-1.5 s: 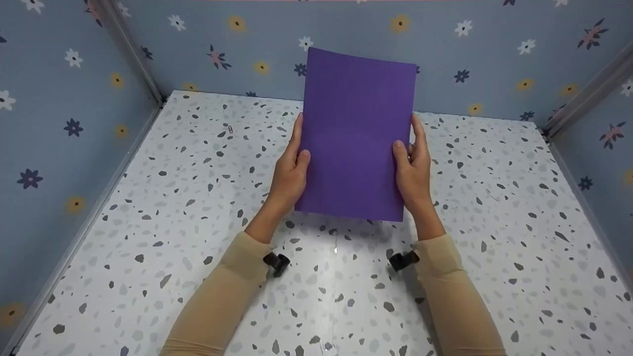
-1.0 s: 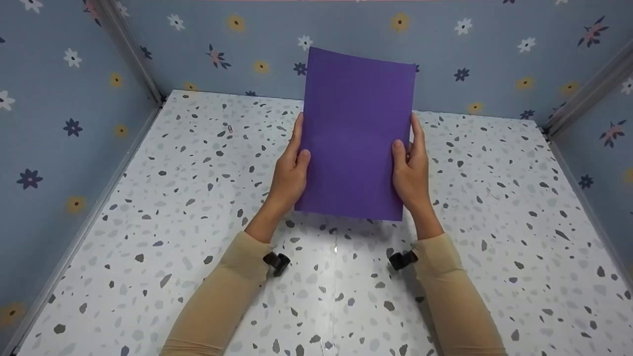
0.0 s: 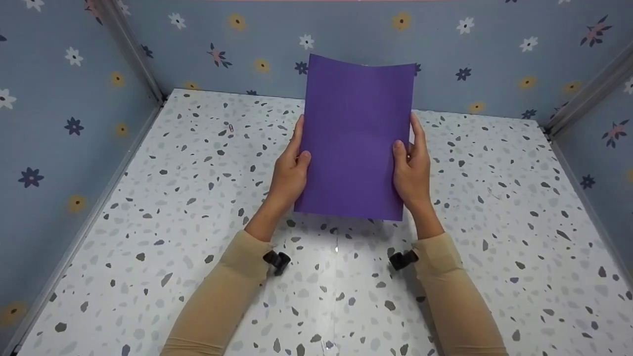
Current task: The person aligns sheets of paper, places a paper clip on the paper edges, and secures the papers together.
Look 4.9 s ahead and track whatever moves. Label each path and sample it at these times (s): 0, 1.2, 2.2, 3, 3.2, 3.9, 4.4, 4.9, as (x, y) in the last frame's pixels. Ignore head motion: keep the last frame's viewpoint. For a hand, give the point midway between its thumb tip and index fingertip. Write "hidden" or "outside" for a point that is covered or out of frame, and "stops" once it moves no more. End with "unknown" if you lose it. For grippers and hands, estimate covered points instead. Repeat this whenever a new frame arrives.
stack of purple paper sheets: (356, 139) (356, 141) (356, 142) (359, 140) (359, 139) (366, 136) stops
left hand: (297, 129) (297, 130) (297, 132) (295, 126) (290, 124) (264, 111) (244, 109) (229, 115)
right hand: (398, 123) (397, 124) (396, 124) (400, 122) (402, 121) (411, 120) stops

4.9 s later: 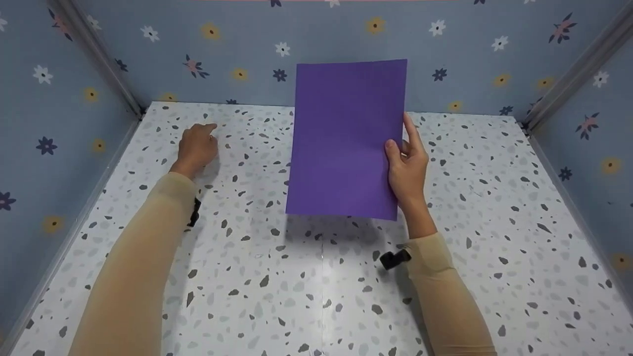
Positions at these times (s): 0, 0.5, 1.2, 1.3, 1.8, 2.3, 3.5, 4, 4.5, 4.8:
small red paper clip: hidden hidden hidden hidden hidden hidden (247, 119) (267, 100) (273, 81) (276, 68)
left hand: (208, 126) (209, 134) (209, 142) (209, 142) (206, 144) (206, 145) (240, 115) (259, 92) (265, 70) (267, 58)

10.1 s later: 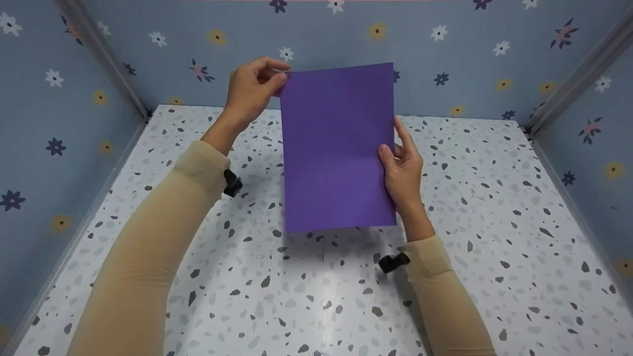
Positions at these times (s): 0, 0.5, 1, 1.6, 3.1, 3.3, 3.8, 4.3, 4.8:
left hand: (281, 68) (281, 69) (280, 70) (281, 71) (279, 75) (280, 73) (278, 72) (276, 80) (282, 93)

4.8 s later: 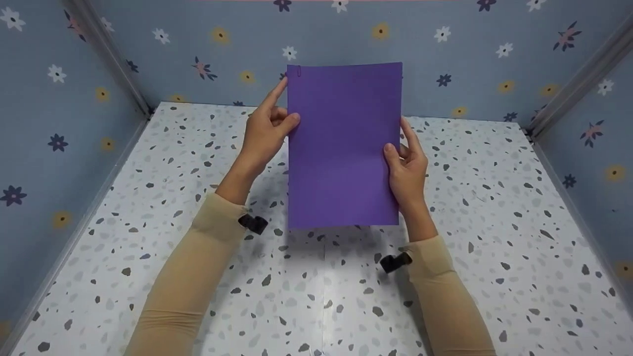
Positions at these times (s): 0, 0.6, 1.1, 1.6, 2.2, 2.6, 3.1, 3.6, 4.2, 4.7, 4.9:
stack of purple paper sheets: (344, 146) (344, 145) (345, 146) (346, 146) (343, 149) (342, 155) (344, 165) (343, 176) (341, 186) (339, 193) (338, 194)
small red paper clip: (298, 71) (302, 71) (303, 74) (304, 76) (302, 78) (304, 84) (308, 97) (309, 111) (309, 127) (309, 135) (307, 138)
left hand: (285, 92) (289, 107) (290, 118) (292, 125) (290, 127) (290, 131) (294, 141) (293, 149) (292, 159) (291, 166) (291, 167)
right hand: (387, 126) (388, 127) (387, 127) (388, 127) (384, 129) (382, 134) (381, 143) (378, 154) (374, 162) (372, 168) (372, 170)

